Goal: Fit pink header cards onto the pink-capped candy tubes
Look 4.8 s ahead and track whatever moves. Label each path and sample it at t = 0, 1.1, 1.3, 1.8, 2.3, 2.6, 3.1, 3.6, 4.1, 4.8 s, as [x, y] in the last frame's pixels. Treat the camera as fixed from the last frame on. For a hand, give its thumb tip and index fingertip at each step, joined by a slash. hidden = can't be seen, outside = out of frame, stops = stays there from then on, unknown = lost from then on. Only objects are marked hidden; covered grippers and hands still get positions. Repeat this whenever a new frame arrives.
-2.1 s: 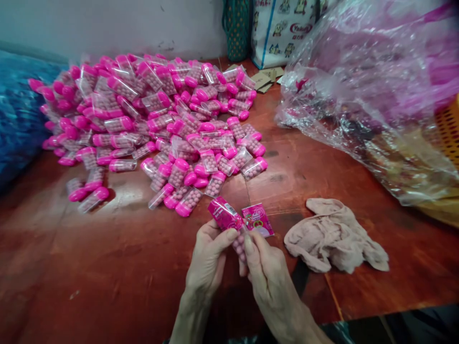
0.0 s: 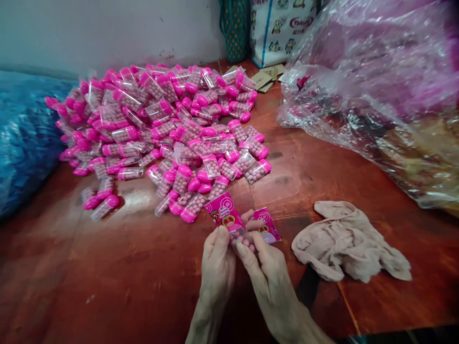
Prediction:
pink-capped candy tube: [241, 237] [231, 237] [233, 239] [230, 237] [237, 237] [238, 238] [244, 239] [241, 240] [242, 246] [238, 276]
pink printed label sleeve: [225, 214] [214, 216] [219, 217] [217, 216] [224, 216] [229, 216] [236, 215] [236, 212] [234, 217] [226, 245]
left hand: [230, 225]/[245, 223] [217, 223]/[237, 220] [218, 222]/[237, 217] [215, 220]/[236, 219] [233, 225]/[240, 220] [233, 227]/[245, 223] [239, 230]/[253, 223] [237, 232]/[249, 231] [237, 252]/[240, 240] [228, 297]/[230, 294]
right hand: [241, 245]/[236, 249] [236, 247]/[229, 244] [239, 250]/[234, 224] [237, 244]/[232, 226] [242, 244]/[237, 233] [248, 247]/[242, 233] [254, 247]/[248, 230] [242, 246]/[235, 251] [250, 253]/[241, 262] [243, 295]/[234, 286]

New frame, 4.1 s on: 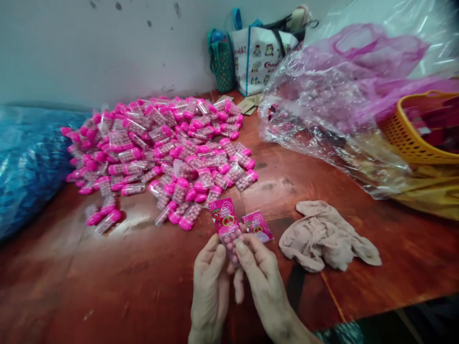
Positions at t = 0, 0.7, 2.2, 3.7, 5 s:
pink-capped candy tube: [232, 240] [226, 259] [230, 247] [239, 238] [255, 236]
pink printed label sleeve: [224, 216] [215, 234] [220, 224] [235, 212] [239, 209]
left hand: [227, 244]/[229, 235] [218, 276]/[218, 267] [220, 256]/[228, 265] [226, 235]/[237, 235] [251, 223]/[248, 218]
right hand: [237, 244]/[231, 255] [230, 273]/[224, 271] [235, 263]/[227, 252] [236, 252]/[238, 234] [249, 240]/[251, 222]

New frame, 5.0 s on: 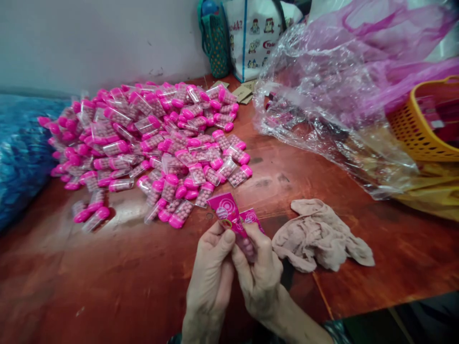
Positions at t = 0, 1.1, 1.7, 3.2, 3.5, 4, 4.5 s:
pink-capped candy tube: [244, 244] [235, 239] [239, 249] [238, 237] [237, 242] [241, 237] [235, 235]
pink printed label sleeve: [227, 213] [243, 217] [246, 231] [251, 216] [249, 221] [254, 216] [243, 212]
left hand: [238, 230]/[237, 222] [241, 244]/[242, 240] [248, 256]/[250, 255] [244, 242]/[247, 254] [243, 241]/[246, 240] [242, 240]/[248, 253] [232, 235]/[239, 251]
right hand: [237, 246]/[239, 227] [233, 235]/[237, 224] [223, 248]/[223, 229] [238, 229]/[233, 221] [231, 232]/[226, 228] [241, 221]/[232, 217] [238, 230]/[236, 240]

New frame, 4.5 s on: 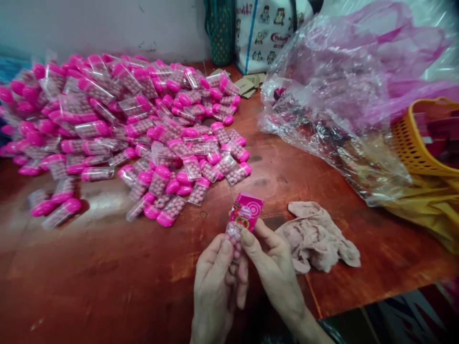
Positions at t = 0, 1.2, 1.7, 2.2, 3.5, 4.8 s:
pink-capped candy tube: [236, 237] [234, 239] [232, 243] [230, 240] [225, 245] [230, 246]
pink printed label sleeve: [245, 213] [245, 220] [240, 230] [235, 231] [225, 244] [232, 245]
left hand: [232, 238]/[239, 254] [240, 244]/[240, 246] [234, 256]/[233, 253] [234, 252]/[231, 253] [212, 251]/[209, 253] [216, 261]/[213, 246]
right hand: [240, 233]/[237, 243] [232, 232]/[225, 229] [227, 244]/[223, 245] unknown

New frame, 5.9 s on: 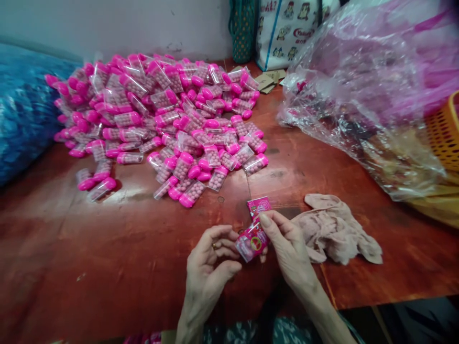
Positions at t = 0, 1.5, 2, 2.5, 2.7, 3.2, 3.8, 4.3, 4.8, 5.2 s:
pink-capped candy tube: [253, 240] [211, 276] hidden hidden hidden hidden hidden hidden hidden hidden
pink printed label sleeve: [252, 241] [206, 284] hidden hidden hidden hidden hidden hidden hidden hidden
bunch of pink-capped candy tubes: [212, 157] [212, 157] [212, 157] [212, 157] [212, 157] [212, 157] [206, 179] [214, 185] [213, 180] [211, 181]
right hand: [263, 219]/[257, 229] [208, 267]/[206, 276] [186, 302]/[185, 265] [332, 223]/[330, 207] [335, 225]/[325, 212] [318, 196]/[314, 188] [218, 156]/[220, 149] [267, 207]/[264, 194] [270, 208]/[267, 209] [274, 207]/[267, 212]

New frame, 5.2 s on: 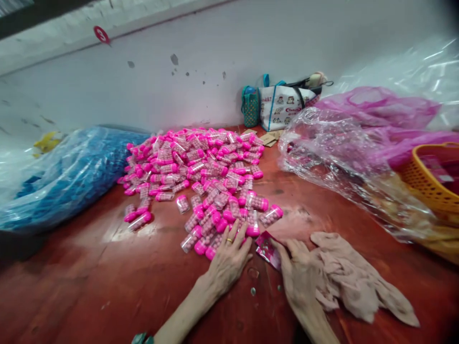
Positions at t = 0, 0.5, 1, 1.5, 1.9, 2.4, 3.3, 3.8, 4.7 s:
stack of pink label sleeves: [268, 249] [271, 245] [269, 245] [277, 243] [273, 248] stops
pink printed label sleeve: hidden hidden hidden [261, 244] [248, 266] [242, 269] [237, 266] [212, 258] [193, 259]
pink-capped candy tube: [236, 246] [236, 246] [236, 246] [236, 246] [236, 246] [236, 246] [236, 246] [236, 246] [236, 259]
left hand: [249, 253]/[252, 240] [261, 257]/[262, 241] [257, 251]/[260, 231] [261, 244]/[261, 242] [252, 256]/[247, 254] [233, 259]/[233, 269] [228, 250]/[229, 254] [198, 246]/[196, 248] [181, 250]/[179, 247]
right hand: [280, 243]/[276, 249] [285, 242]/[276, 233] [284, 240]/[277, 245] [263, 254]/[265, 266] [254, 263]/[258, 286] [252, 260]/[253, 287] [240, 264]/[246, 286] [227, 264]/[231, 261] [235, 266]/[230, 247]

